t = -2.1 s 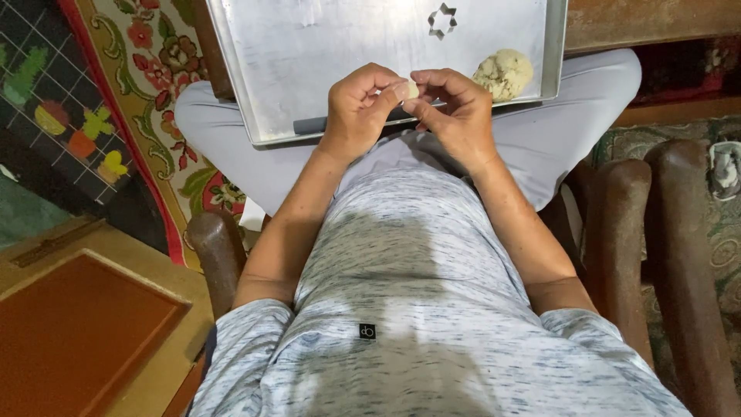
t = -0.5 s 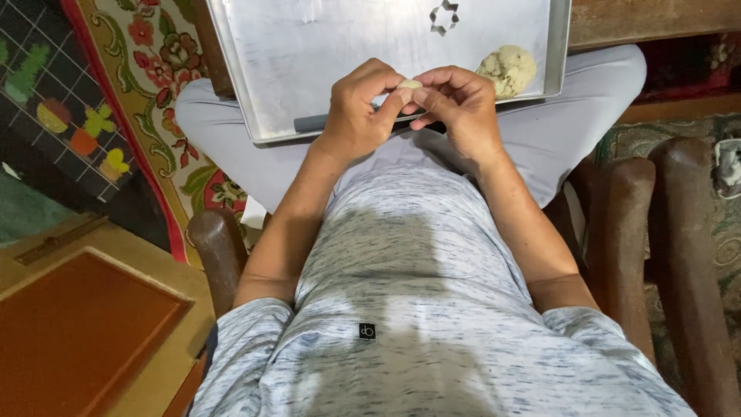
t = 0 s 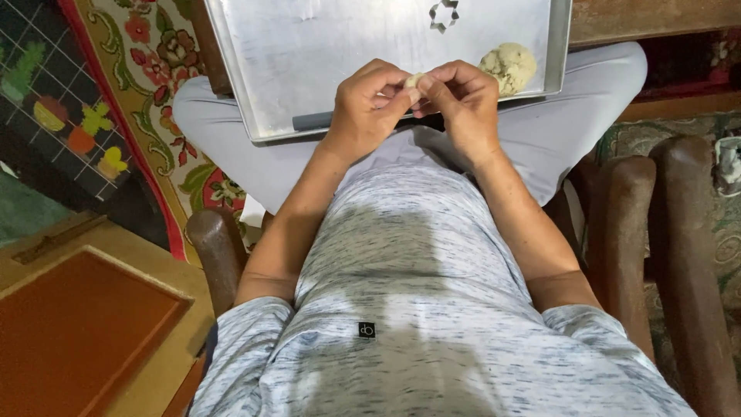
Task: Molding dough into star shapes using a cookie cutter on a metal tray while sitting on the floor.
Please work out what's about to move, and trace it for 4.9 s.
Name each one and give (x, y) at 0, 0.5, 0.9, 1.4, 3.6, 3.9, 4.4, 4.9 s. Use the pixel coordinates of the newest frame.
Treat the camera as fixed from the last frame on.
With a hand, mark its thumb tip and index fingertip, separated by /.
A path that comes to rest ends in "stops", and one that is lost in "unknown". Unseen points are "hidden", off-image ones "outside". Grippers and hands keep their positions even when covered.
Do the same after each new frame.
small piece of dough: (415, 82) (405, 85) (391, 30) (379, 16) (379, 16) (379, 16) (383, 20) (411, 11)
gray rolling pin: (368, 115) (368, 115) (368, 115) (377, 101) (356, 1) (362, 48) (362, 53) (371, 58)
left hand: (416, 93)/(412, 88) (402, 83)/(408, 79) (385, 27)/(391, 20) (365, 107)/(361, 105) outside (374, 51)/(361, 1) (382, 32)/(379, 17) (397, 26)/(402, 15)
right hand: (424, 83)/(426, 86) (416, 90)/(417, 85) (436, 43)/(433, 25) (456, 10)/outside outside (388, 44)/outside (405, 71)/(402, 49) (407, 75)/(407, 62)

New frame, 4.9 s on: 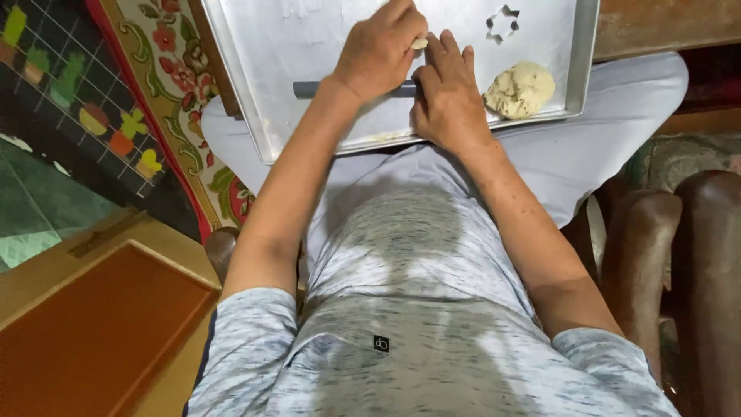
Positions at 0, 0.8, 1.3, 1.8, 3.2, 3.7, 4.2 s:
small piece of dough: (419, 43) (378, 50) stops
gray rolling pin: (379, 88) (376, 68) (364, 42) (370, 56) (387, 71) (388, 49) (390, 52)
left hand: (410, 48)/(415, 39) (374, 56)/(365, 20) (353, 11)/outside (371, 28)/outside (384, 56)/(372, 25) (376, 22)/(370, 10) (383, 33)/(376, 17)
right hand: (423, 95)/(422, 82) (414, 62)/(411, 47) unknown

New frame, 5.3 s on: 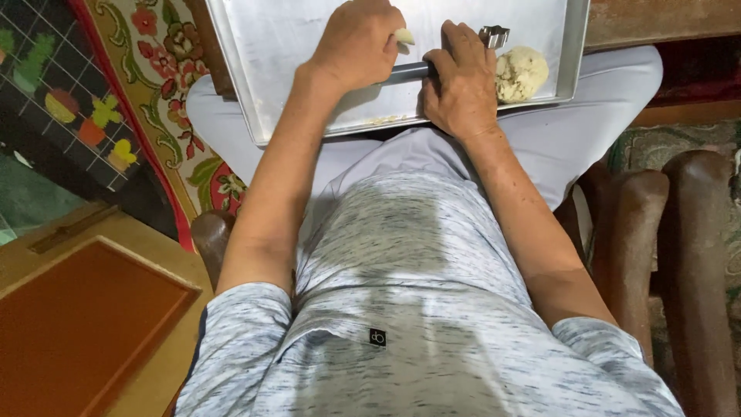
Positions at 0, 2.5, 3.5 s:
small piece of dough: (403, 38) (389, 22) (397, 38)
gray rolling pin: (405, 73) (356, 42) (395, 67)
left hand: (391, 38)/(393, 38) (371, 37)/(360, 5) (388, 20)/(383, 25)

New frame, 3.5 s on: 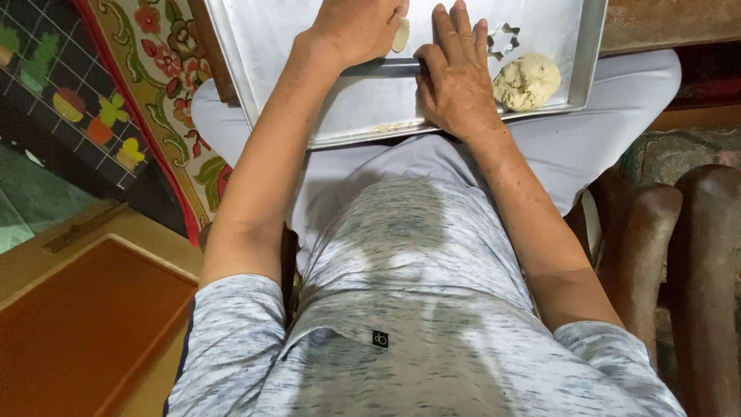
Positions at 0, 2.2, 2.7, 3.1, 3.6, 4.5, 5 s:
gray rolling pin: (394, 67) hidden (358, 106) stops
metal star cookie cutter: (502, 41) (502, 41) (492, 39) (469, 35) (388, 34) stops

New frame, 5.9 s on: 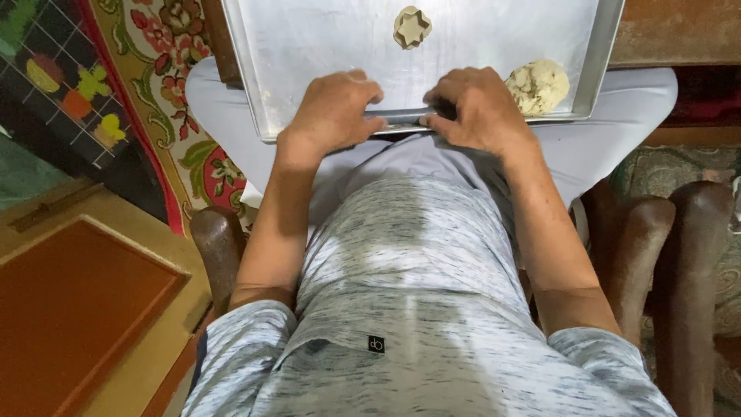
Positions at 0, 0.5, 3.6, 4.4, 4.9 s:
small piece of dough: (411, 27) (411, 27) (418, 56) (437, 64) (443, 58)
gray rolling pin: (399, 117) (398, 105) hidden (328, 17) (328, 17)
metal star cookie cutter: (412, 28) (412, 28) (422, 57) (465, 52) (488, 28)
left hand: (380, 117)/(373, 100) (369, 105)/(362, 97) (364, 19)/outside (417, 53)/(423, 47) (425, 85)/(427, 66)
right hand: (430, 115)/(431, 98) (431, 112)/(435, 91) (420, 68)/(430, 38) (460, 71)/(464, 42) (479, 59)/(475, 29)

